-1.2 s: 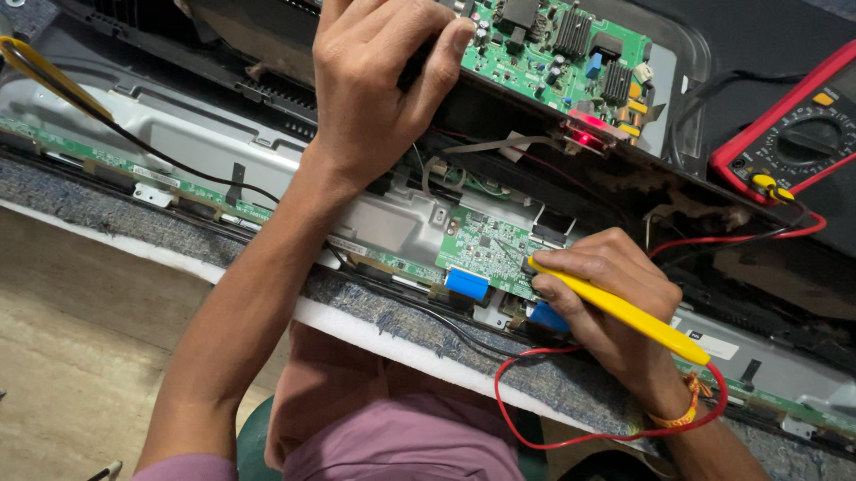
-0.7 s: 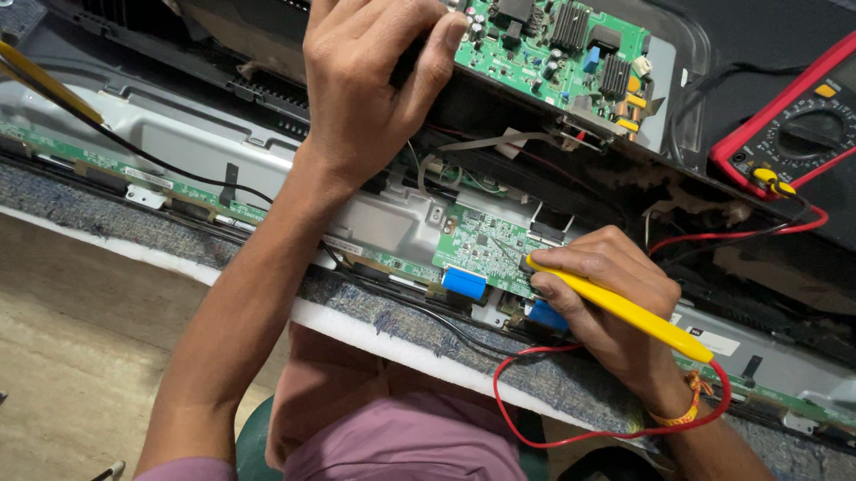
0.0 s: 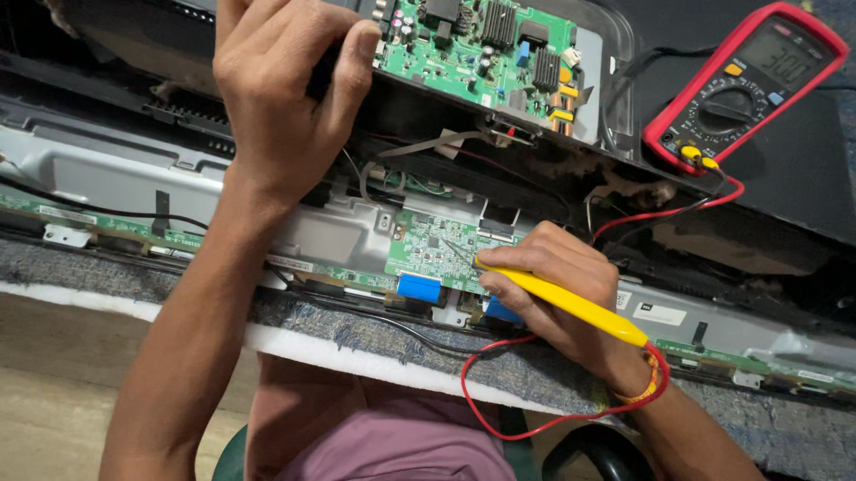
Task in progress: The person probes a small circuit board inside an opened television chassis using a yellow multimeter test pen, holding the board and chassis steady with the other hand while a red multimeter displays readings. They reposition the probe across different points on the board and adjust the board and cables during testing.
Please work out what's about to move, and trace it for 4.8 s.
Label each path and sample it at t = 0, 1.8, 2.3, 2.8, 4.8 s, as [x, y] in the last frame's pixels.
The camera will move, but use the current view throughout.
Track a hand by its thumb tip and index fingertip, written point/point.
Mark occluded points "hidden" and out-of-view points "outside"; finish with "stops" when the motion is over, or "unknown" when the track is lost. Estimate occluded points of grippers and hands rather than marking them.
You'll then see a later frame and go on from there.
yellow test probe with red lead: [567, 301] hidden [702, 387] [672, 450] hidden
left hand: [353, 33]/[354, 50] [227, 304]/[178, 262] [213, 329]/[172, 277] [217, 313]/[117, 324] [207, 397]/[201, 414]

